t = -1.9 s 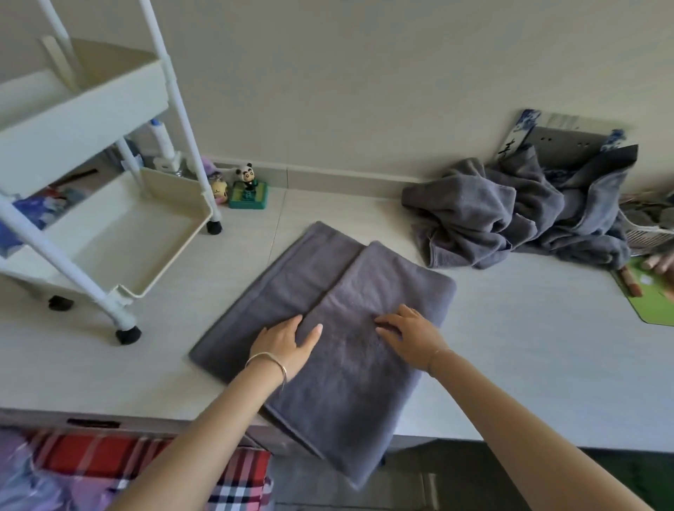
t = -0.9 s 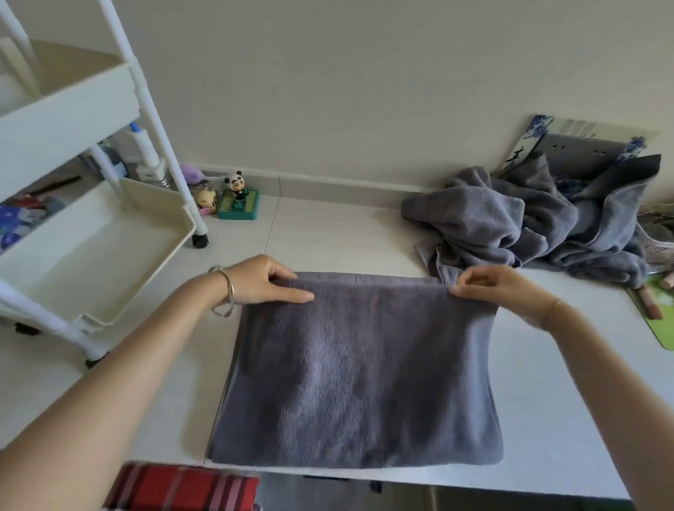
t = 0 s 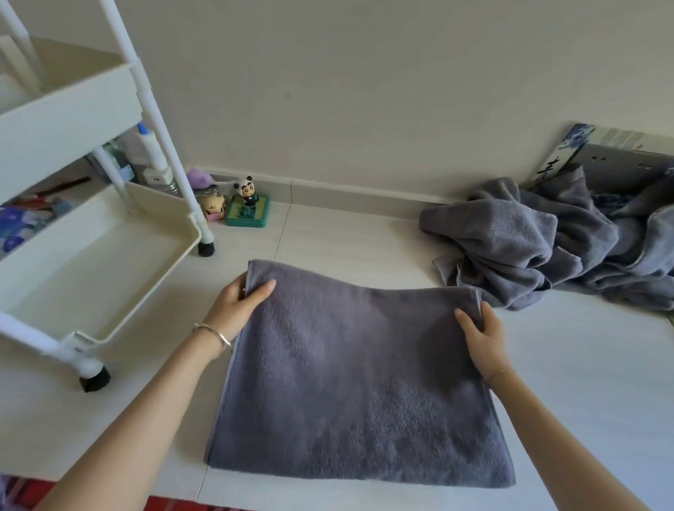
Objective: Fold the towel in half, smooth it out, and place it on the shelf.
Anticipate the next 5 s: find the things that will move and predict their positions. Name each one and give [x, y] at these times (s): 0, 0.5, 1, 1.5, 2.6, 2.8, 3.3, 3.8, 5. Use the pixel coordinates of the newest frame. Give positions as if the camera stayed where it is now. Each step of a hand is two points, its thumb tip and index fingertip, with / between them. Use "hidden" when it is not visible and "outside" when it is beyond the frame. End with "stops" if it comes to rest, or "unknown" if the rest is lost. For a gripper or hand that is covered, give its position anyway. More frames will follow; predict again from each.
gray towel: [360, 381] [361, 374] [359, 406] [359, 394] [360, 398] [360, 398] [360, 398] [359, 404] [465, 439]
left hand: [275, 283]/[275, 279] [272, 288]/[267, 284] [287, 332]/[279, 330] [286, 320]/[271, 329] [334, 420]/[332, 393] [332, 409]/[329, 377] [286, 378]/[245, 343] [258, 373]/[235, 381] [401, 370]/[379, 359]
right hand: [457, 312]/[460, 318] [454, 305]/[461, 302] [456, 334]/[457, 343] [447, 327]/[456, 341] [348, 415]/[348, 371] [402, 422]/[411, 379] [455, 403]/[488, 378] outside/[259, 446] [540, 476]/[517, 486]

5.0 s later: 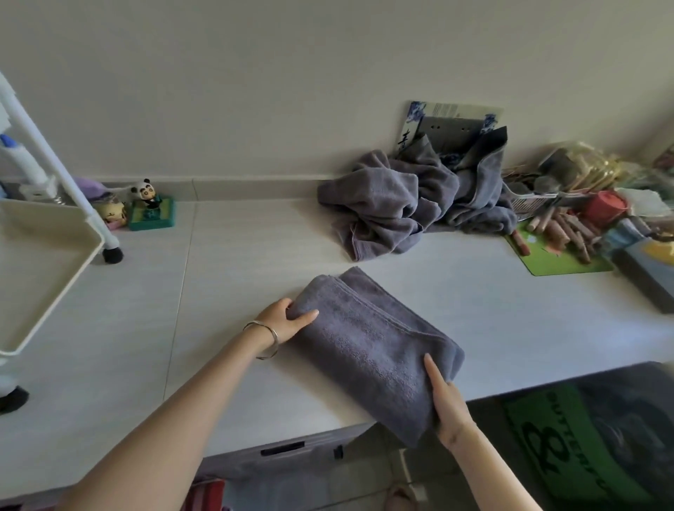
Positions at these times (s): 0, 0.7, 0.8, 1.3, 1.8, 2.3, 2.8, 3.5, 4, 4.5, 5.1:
gray towel: [374, 350] [346, 346] [343, 345] [344, 351] [348, 352] [348, 352] [347, 352] [113, 171] outside outside outside
left hand: [316, 311]/[300, 312] [295, 330]/[284, 338] [292, 334]/[286, 340] [290, 340]/[257, 317] [329, 337]/[319, 301] [306, 328]/[256, 304] [296, 344]/[256, 350] outside/[8, 181] outside outside outside
right hand: [421, 352]/[411, 367] [402, 313]/[406, 323] [404, 324]/[412, 328] [402, 338]/[428, 315] [381, 333]/[394, 305] [397, 333]/[425, 317] [393, 340]/[406, 355] [214, 126]/[219, 135] outside outside outside

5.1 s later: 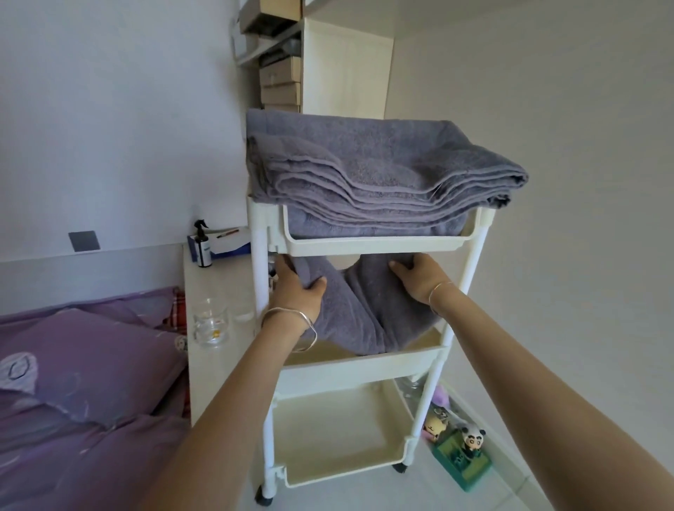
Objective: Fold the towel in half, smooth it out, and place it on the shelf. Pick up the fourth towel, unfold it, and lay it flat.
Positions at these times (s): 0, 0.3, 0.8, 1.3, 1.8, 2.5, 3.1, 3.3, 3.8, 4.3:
gray towel: [360, 308] [363, 319] [347, 320] [340, 319] [364, 328] stops
left hand: [324, 274]/[288, 252] [314, 290]/[278, 251] [332, 325]/[317, 324] [329, 325]/[316, 312] [346, 324]/[328, 320] outside unknown
right hand: [392, 258]/[400, 264] [392, 283]/[407, 268] [376, 313]/[377, 310] [366, 319]/[364, 303] [394, 340]/[395, 310] outside unknown

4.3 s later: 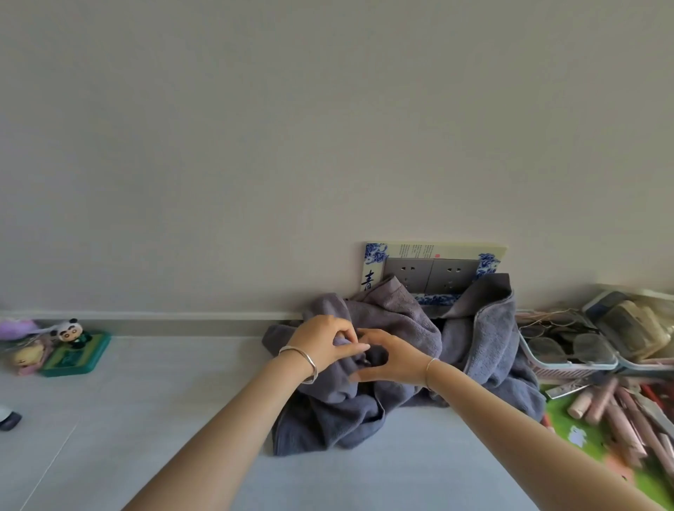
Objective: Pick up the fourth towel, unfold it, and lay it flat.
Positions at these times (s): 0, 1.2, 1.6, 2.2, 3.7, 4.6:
gray towel: [348, 369] outside outside outside outside outside

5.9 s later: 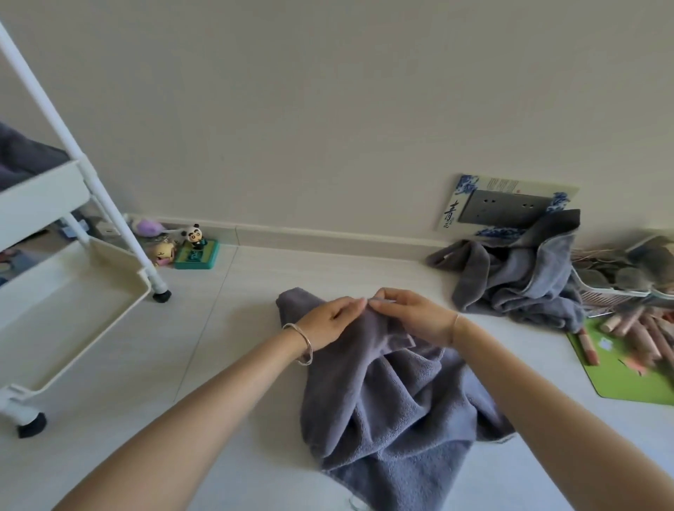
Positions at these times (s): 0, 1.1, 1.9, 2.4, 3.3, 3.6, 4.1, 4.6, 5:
gray towel: [384, 395] [382, 387] [361, 375] [357, 375] [379, 270] [413, 141] [366, 282] [352, 346] [348, 361]
left hand: [371, 304]/[366, 316] [357, 374]/[348, 312] [169, 357]/[170, 371] [323, 355]/[307, 326] [305, 178]/[250, 177] outside [301, 258]/[251, 261] [290, 383]/[258, 409] [223, 327]/[203, 324]
right hand: [368, 302]/[377, 311] [365, 366]/[371, 375] [336, 344]/[342, 302] [330, 338]/[335, 298] [446, 218]/[486, 220] outside [424, 280]/[455, 284] [392, 402]/[426, 420] [325, 370]/[328, 374]

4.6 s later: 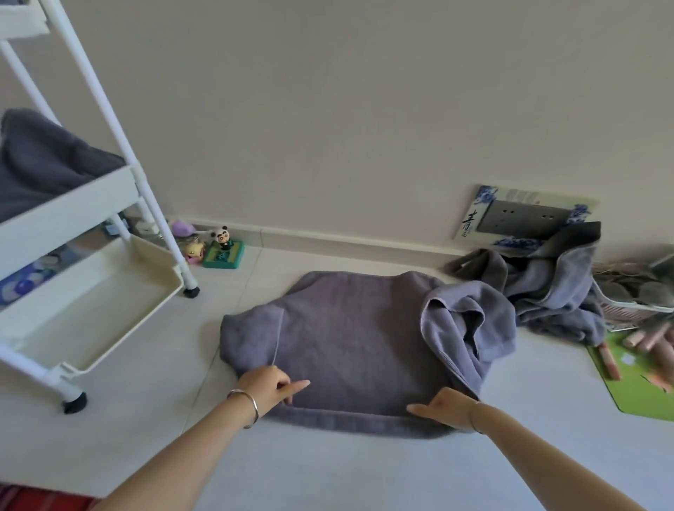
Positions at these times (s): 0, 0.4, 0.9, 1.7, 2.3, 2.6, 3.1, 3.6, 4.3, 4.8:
gray towel: [369, 348] [365, 362] [367, 361] [351, 370] [356, 370] [353, 370] [331, 365] [323, 367] [321, 366] [310, 366]
left hand: [310, 378]/[279, 401] [248, 323]/[230, 319] [213, 315]/[224, 348] [224, 333]/[228, 356] [252, 341]/[237, 367] [252, 340]/[250, 354] [209, 335]/[185, 320] [242, 361]/[239, 347] [248, 351]/[241, 341] [399, 339]/[393, 319]
right hand: [407, 402]/[441, 421] [342, 368]/[345, 373] [261, 342]/[271, 346] [258, 306]/[270, 322] [273, 313]/[274, 330] [259, 309]/[260, 331] [264, 303]/[273, 294] [283, 292]/[298, 291] [305, 276]/[306, 267] [444, 323]/[442, 324]

